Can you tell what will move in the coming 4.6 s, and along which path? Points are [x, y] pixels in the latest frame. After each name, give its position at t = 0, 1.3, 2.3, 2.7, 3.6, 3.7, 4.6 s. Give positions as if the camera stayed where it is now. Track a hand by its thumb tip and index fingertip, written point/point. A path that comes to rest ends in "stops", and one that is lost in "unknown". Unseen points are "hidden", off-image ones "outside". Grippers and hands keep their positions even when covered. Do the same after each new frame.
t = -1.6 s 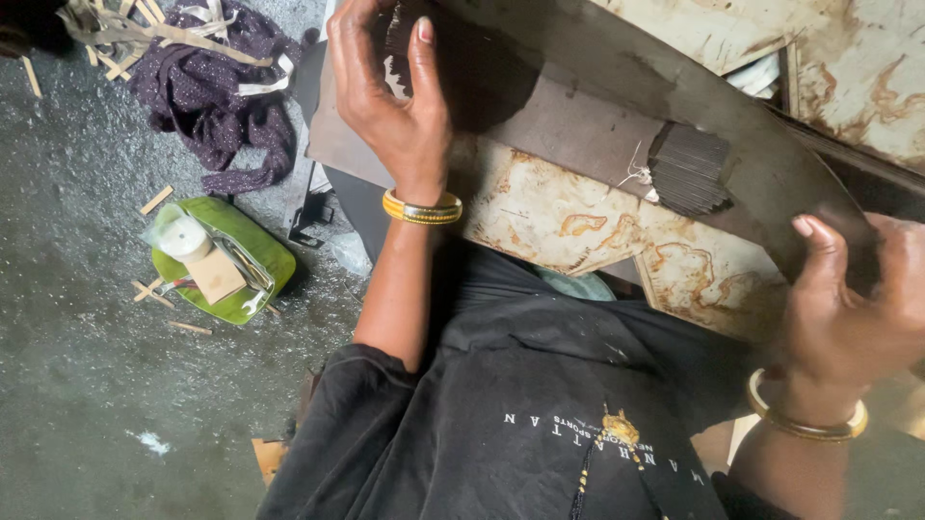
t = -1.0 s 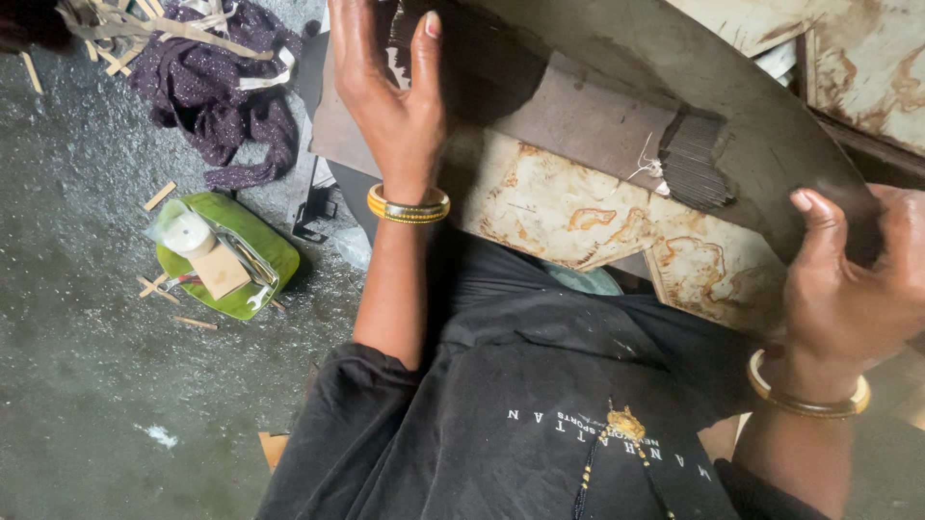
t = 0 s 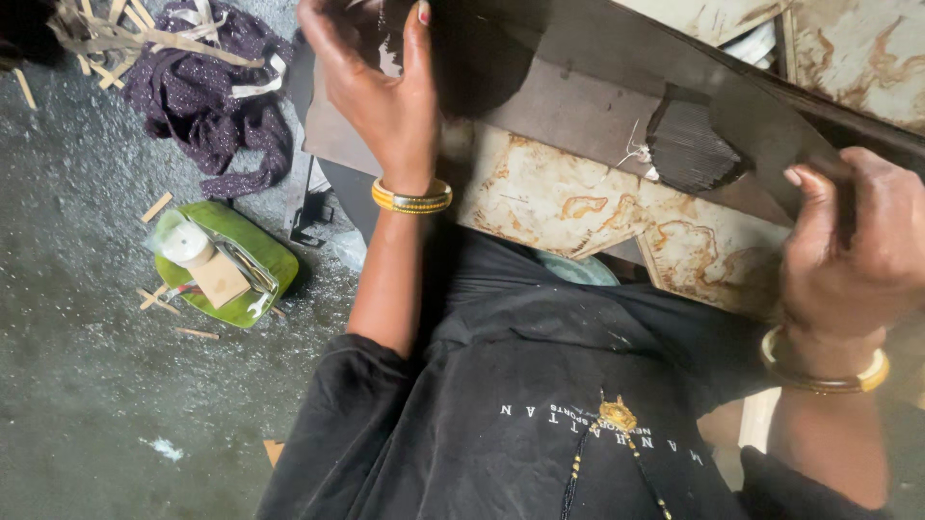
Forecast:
notched steel lamination sheet: [629, 51] [671, 74] [681, 72] [683, 67] [702, 92] [701, 93] hidden
left hand: [418, 12]/outside outside outside [430, 3]/outside [500, 25]/[498, 13] [513, 27]/[508, 16] [601, 227]/[629, 148]
right hand: [799, 209]/[831, 190] [870, 197]/[899, 183] [878, 202]/[881, 170] [893, 199]/[891, 168] [876, 191]/[885, 181] [878, 186]/[891, 189] [706, 238]/[746, 209]

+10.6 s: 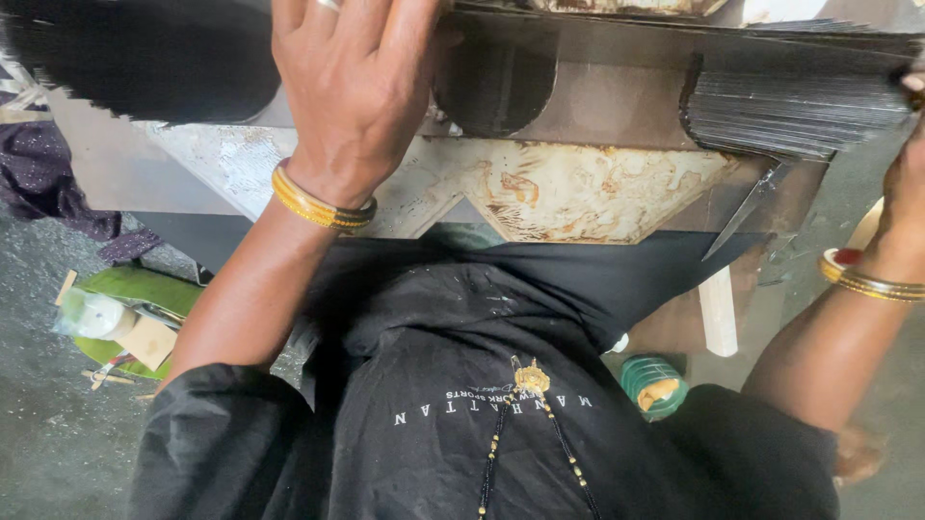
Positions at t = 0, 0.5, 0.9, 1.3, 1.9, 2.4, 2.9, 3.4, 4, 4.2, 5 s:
notched steel lamination sheet: [490, 29] [485, 30] [484, 25] [498, 11] [503, 7] hidden hidden hidden hidden hidden hidden
notched steel lamination sheet: [465, 169] [465, 169] [465, 169] [465, 169] [465, 169] [465, 169] [465, 169] [465, 169] [486, 172] [483, 171] [477, 171]

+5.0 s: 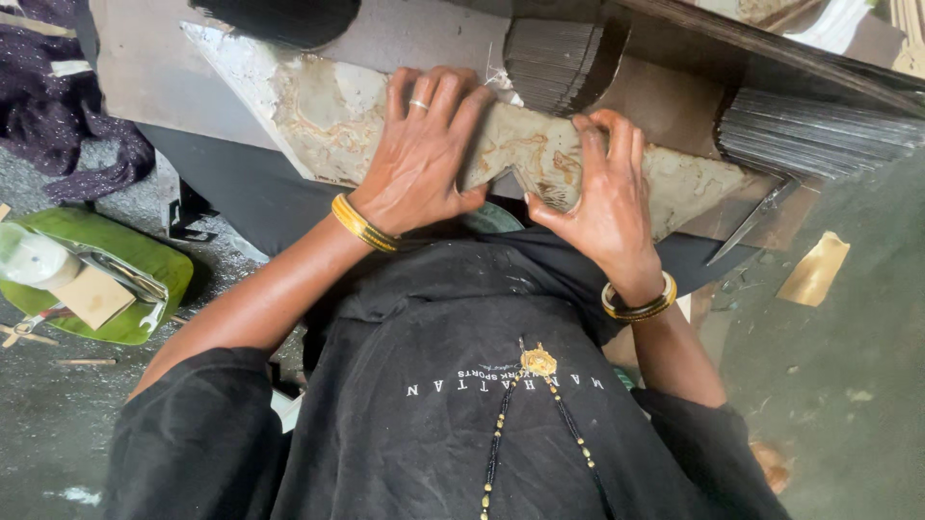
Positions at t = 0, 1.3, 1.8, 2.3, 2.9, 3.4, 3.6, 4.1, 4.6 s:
notched steel lamination sheet: [517, 139] [428, 4] outside outside outside outside outside outside outside
right hand: [531, 198]/[581, 119] [647, 157]/[666, 151] [641, 139]/[656, 133] [677, 153]/[697, 144] [655, 154]/[681, 151] [645, 129]/[673, 127] [640, 127]/[669, 119] [646, 119]/[669, 118] [648, 119]/[667, 118]

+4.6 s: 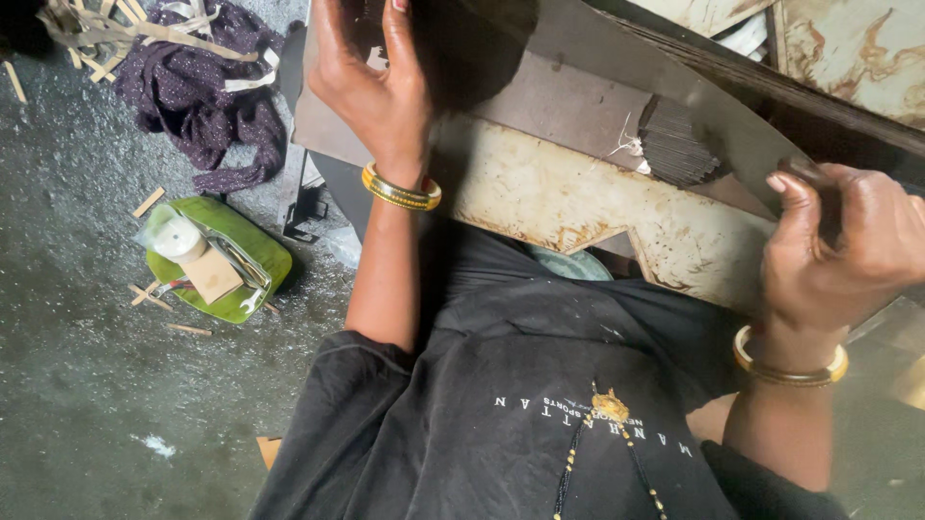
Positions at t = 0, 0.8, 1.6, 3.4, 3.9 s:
notched steel lamination sheet: [614, 46] [612, 51] [669, 44] hidden hidden
left hand: outside outside outside [636, 147]/[720, 100] [582, 256]/[619, 158]
right hand: [792, 204]/[813, 207] [859, 177]/[880, 175] [862, 166]/[890, 162] [813, 202]/[910, 154] [638, 258]/[703, 206]

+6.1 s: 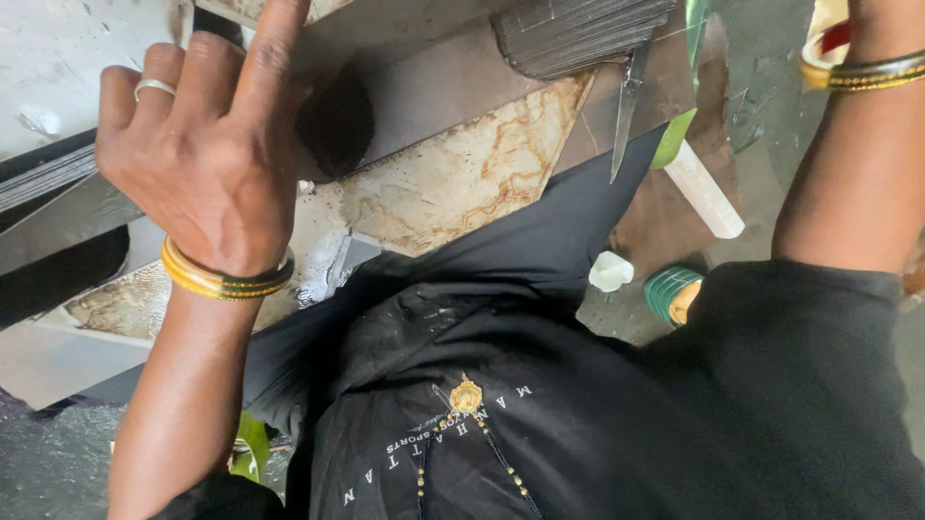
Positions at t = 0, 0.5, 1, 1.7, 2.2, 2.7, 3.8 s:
notched steel lamination sheet: [376, 29] [319, 62] [235, 110] [300, 72] hidden hidden hidden
left hand: [266, 100]/outside [226, 116]/[223, 69] [203, 144]/[188, 105] [206, 125]/[184, 107] [222, 142]/[164, 131] [196, 171]/[99, 121] [372, 262]/[288, 183]

